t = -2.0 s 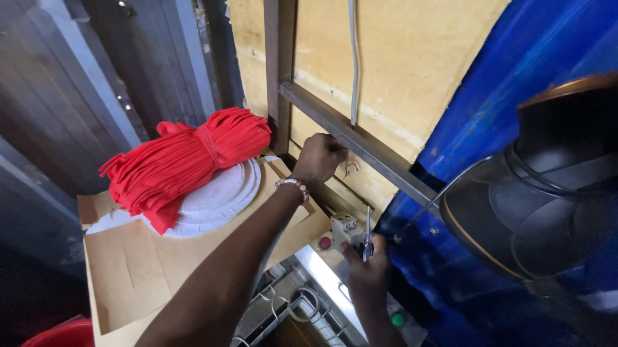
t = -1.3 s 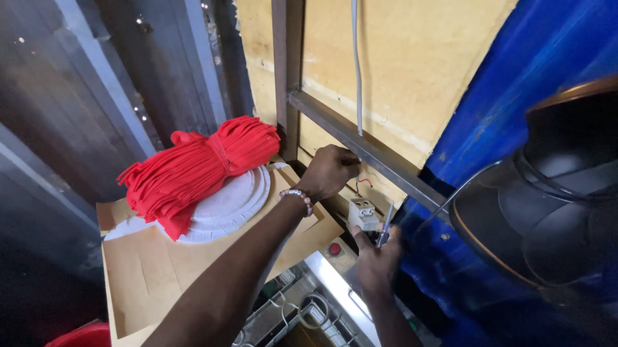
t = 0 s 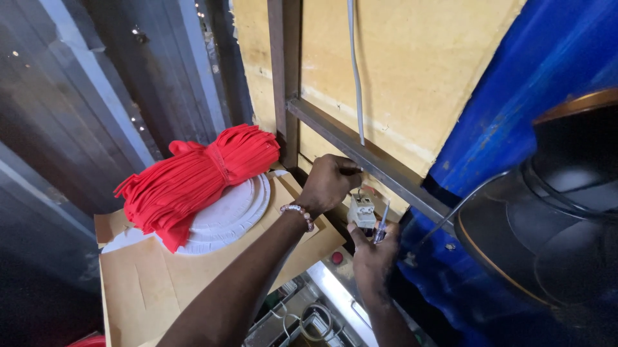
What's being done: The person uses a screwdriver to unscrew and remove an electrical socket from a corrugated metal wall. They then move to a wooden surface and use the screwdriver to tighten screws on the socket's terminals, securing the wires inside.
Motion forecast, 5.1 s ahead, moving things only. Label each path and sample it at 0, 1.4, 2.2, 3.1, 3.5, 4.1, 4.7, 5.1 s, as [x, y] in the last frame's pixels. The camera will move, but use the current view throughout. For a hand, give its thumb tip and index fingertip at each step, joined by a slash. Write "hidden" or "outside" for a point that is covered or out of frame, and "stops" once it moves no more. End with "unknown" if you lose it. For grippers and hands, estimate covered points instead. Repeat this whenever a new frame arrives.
white electrical socket block: [362, 211] [367, 212] [366, 214] [365, 217] [364, 218] [363, 212] [349, 200] [346, 199]
clear-handled screwdriver: [382, 225] [386, 224] [384, 219] [389, 223] [389, 225] [386, 226] [376, 225] [366, 198]
gray electrical cable: [358, 94] [367, 88] [363, 82] [370, 79] [370, 79] [353, 76] stops
left hand: [361, 177]/[363, 181] [359, 188]/[357, 180] [356, 190]/[359, 180] [359, 193]/[364, 183] [353, 196]/[365, 181] [369, 230]/[355, 201] [357, 211]/[344, 187] [355, 220]/[347, 188]
right hand: [350, 226]/[378, 216] [357, 224]/[380, 222] [357, 225]/[379, 219] [362, 226]/[382, 224] [361, 229]/[379, 225] [359, 229]/[376, 227] [378, 247]/[378, 216] [370, 212]/[369, 190]

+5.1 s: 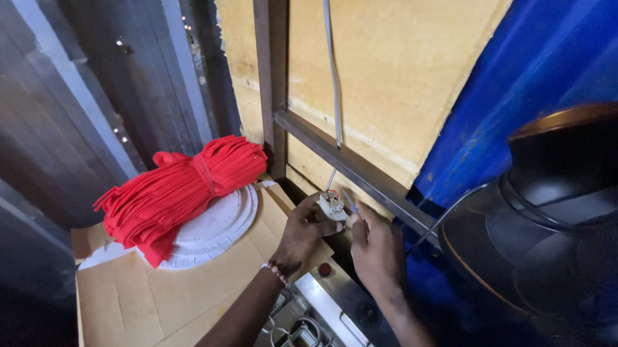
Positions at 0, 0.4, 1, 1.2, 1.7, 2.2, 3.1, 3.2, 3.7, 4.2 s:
clear-handled screwdriver: [352, 206] [340, 202] [354, 213] [353, 215] [351, 220] [349, 216] [346, 216] stops
left hand: [342, 228]/[334, 196] [342, 225]/[328, 191] [327, 209]/[313, 182] [329, 205]/[310, 178] [333, 209]/[318, 170] [332, 211]/[322, 176] [331, 214]/[318, 178] stops
right hand: [356, 219]/[355, 198] [346, 207]/[341, 196] [353, 218]/[352, 211] [353, 222]/[351, 210] [354, 227]/[350, 217] [353, 225]/[349, 213] [351, 226]/[345, 208] [349, 225]/[347, 207] [348, 224]/[356, 217] [345, 219]/[358, 228]

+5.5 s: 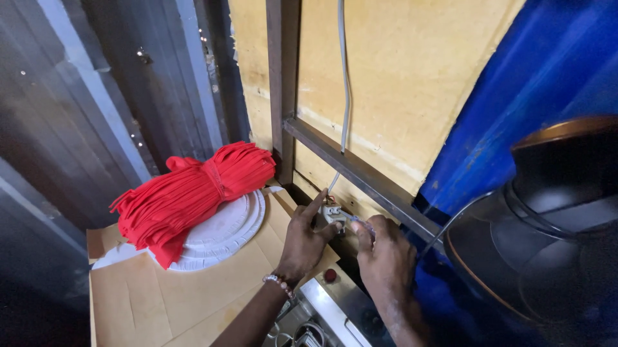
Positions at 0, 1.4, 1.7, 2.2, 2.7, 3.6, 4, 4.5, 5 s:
clear-handled screwdriver: [356, 221] [353, 225] [354, 228] [353, 228] [348, 231] [339, 228] [342, 225] stops
right hand: [356, 225]/[367, 224] [353, 226]/[362, 238] [350, 239]/[365, 222] [354, 232]/[354, 228] [347, 238]/[349, 226] [343, 235]/[340, 222] [337, 225]/[343, 224] [338, 228]/[350, 231] [338, 229]/[351, 216]

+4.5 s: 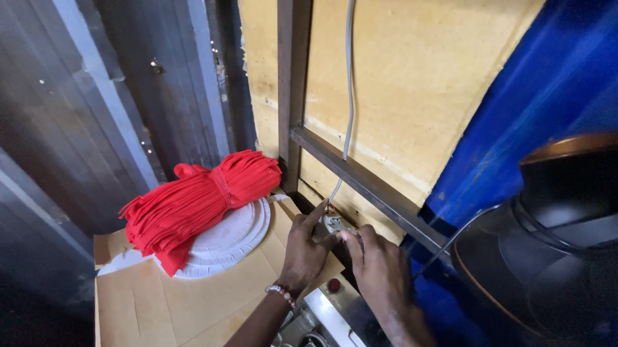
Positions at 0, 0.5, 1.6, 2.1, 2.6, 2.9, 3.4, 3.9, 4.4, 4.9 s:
clear-handled screwdriver: [350, 231] [350, 232] [352, 232] [352, 235] [353, 234] [353, 236] [352, 233] [348, 230] [351, 233] [361, 240]
right hand: [343, 236]/[355, 239] [343, 237]/[357, 224] [349, 236]/[363, 242] [345, 245]/[360, 223] [356, 245]/[361, 232] [344, 243]/[365, 226] [355, 246]/[356, 230] [351, 230]/[356, 239] [350, 241]/[354, 232] [358, 238]/[357, 237]

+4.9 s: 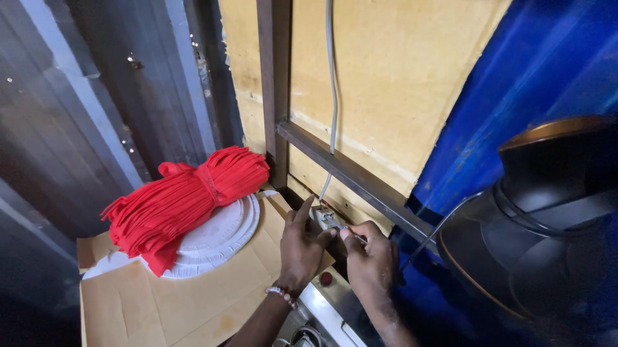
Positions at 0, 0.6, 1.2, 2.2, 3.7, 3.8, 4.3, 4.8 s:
white electrical socket block: [324, 219] [323, 219] [324, 221] [324, 219] [338, 219] [336, 216] [316, 203] [316, 203]
clear-handled screwdriver: [350, 233] [337, 230] [339, 232] [344, 225] [421, 331] [435, 343] [406, 342] outside
left hand: [334, 231]/[311, 195] [334, 232]/[323, 232] [334, 235]/[311, 237] [333, 233]/[313, 235] [355, 232]/[329, 205] [353, 233]/[339, 214] [373, 304]/[366, 292] outside
right hand: [347, 231]/[346, 230] [341, 240]/[346, 233] [341, 238]/[343, 232] [346, 236]/[349, 231] outside/[428, 345] outside outside outside

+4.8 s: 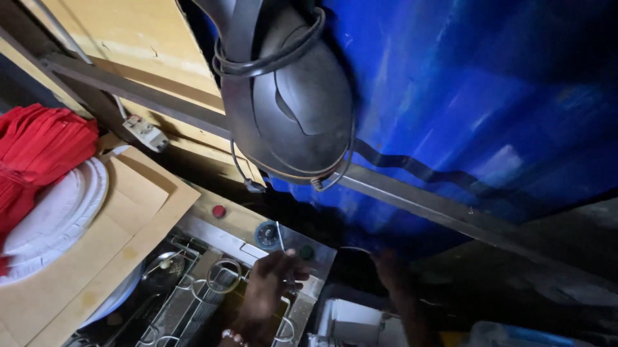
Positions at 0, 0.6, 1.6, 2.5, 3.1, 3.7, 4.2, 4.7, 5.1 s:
white electrical socket block: [146, 134] [146, 134] [146, 134] [146, 134] [163, 140] [171, 143] [183, 171] stops
clear-handled screwdriver: [284, 251] [305, 261] [225, 207] [180, 214] [108, 128] [149, 134] [154, 157] [143, 157] [146, 155]
black power cord with colored wire ends: [357, 250] [362, 269] [296, 275] [265, 195] [259, 199] [271, 206] [275, 208] [266, 206] [269, 208]
left hand: [292, 250]/[304, 263] [310, 268]/[315, 286] [260, 220]/[256, 223] [203, 225]/[204, 223] [155, 144]/[124, 136] [191, 150]/[171, 149] [167, 148]/[190, 173] [149, 141]/[188, 159] [150, 143]/[189, 163]
right hand: [369, 254]/[371, 237] [374, 268]/[372, 260] [330, 282]/[356, 295] [290, 208]/[279, 198] [269, 207]/[272, 208] [288, 211]/[287, 203] [293, 213]/[287, 210] [288, 217]/[279, 219] [287, 216]/[279, 218]

